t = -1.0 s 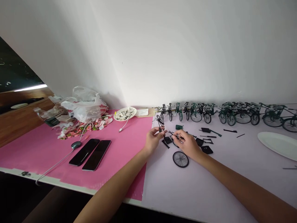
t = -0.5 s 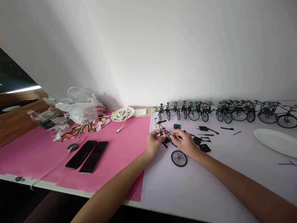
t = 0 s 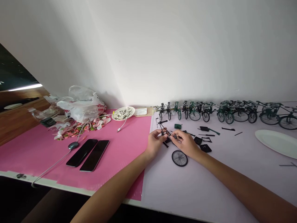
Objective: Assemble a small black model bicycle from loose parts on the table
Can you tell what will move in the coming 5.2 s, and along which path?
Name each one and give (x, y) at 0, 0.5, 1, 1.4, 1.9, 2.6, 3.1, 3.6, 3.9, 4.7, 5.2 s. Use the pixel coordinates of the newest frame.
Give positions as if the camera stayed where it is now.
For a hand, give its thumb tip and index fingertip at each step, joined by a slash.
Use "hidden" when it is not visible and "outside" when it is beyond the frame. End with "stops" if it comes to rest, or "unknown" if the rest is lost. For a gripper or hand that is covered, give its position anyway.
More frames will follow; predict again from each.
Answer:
left hand: (169, 135)/(166, 132) (168, 135)/(166, 132) (169, 136)/(167, 132) (169, 136)/(167, 133) (169, 136)/(167, 133) (169, 135)/(167, 133) (169, 135)/(168, 133) (172, 137)/(170, 135) (172, 138)/(171, 135) (169, 137)/(170, 133) (169, 137)/(171, 135)

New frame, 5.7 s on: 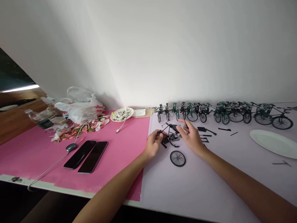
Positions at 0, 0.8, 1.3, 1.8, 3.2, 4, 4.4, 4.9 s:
partly assembled black model bicycle: (172, 133) (172, 135) (173, 135) (172, 135) (171, 136) (170, 134) (165, 130) (165, 129)
small thin screwdriver: (185, 129) (182, 128) (183, 128) (183, 129) (178, 134) (175, 137) stops
left hand: (164, 133)/(166, 135) (133, 136)/(131, 141) (103, 149)/(102, 154) (112, 149)/(108, 146) (174, 141)/(175, 146) (169, 134)/(170, 140) (166, 132)/(167, 133) (168, 134)/(167, 137)
right hand: (177, 127)/(177, 123) (176, 129)/(179, 133) (177, 128)/(181, 133) (177, 129)/(181, 133) (173, 135)/(174, 136) (177, 133)/(173, 132) (171, 138)/(171, 140) (170, 138)/(170, 139)

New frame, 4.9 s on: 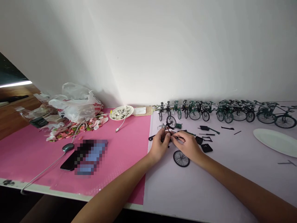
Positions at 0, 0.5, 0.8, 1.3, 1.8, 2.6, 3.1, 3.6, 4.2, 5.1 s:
left hand: (171, 133)/(169, 136) (171, 134)/(171, 131) (172, 136)/(171, 131) (171, 136)/(170, 130) stops
right hand: (173, 137)/(173, 139) (173, 139)/(175, 142) (173, 139)/(174, 140) (176, 134)/(177, 136) (176, 134)/(176, 136) (175, 136)/(174, 132) (175, 135)/(178, 139) (175, 136)/(177, 138) (176, 134)/(181, 142) (176, 134)/(174, 136)

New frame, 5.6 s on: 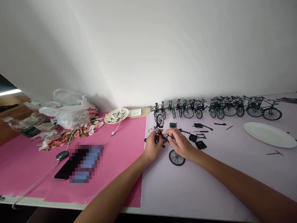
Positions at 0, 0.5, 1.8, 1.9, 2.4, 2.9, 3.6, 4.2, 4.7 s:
small thin screwdriver: (169, 136) (169, 134) (182, 122) (182, 126) (174, 136) (175, 130) (174, 131) stops
right hand: (169, 137)/(165, 135) (170, 136)/(166, 133) (179, 125)/(176, 125) (177, 128)/(176, 129) (170, 139)/(172, 140) (174, 132)/(174, 133) (175, 134)/(175, 136) (172, 131)/(171, 133) (174, 131)/(171, 132)

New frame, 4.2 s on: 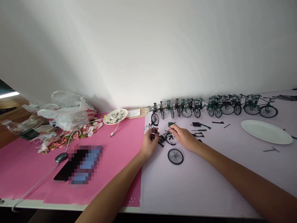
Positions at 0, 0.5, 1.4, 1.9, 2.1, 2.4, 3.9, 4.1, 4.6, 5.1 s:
left hand: (160, 133)/(158, 130) (159, 134)/(158, 130) (160, 134)/(159, 132) (160, 134)/(159, 132) (160, 134)/(159, 131) (160, 135)/(159, 132) (162, 138)/(164, 133) stops
right hand: (170, 131)/(170, 132) (172, 131)/(169, 132) (168, 134)/(171, 136) (168, 136)/(168, 137) (169, 135)/(166, 136) (169, 135)/(164, 135) (168, 131)/(167, 133) (168, 133)/(168, 134) (168, 132)/(166, 133) (168, 133)/(169, 137)

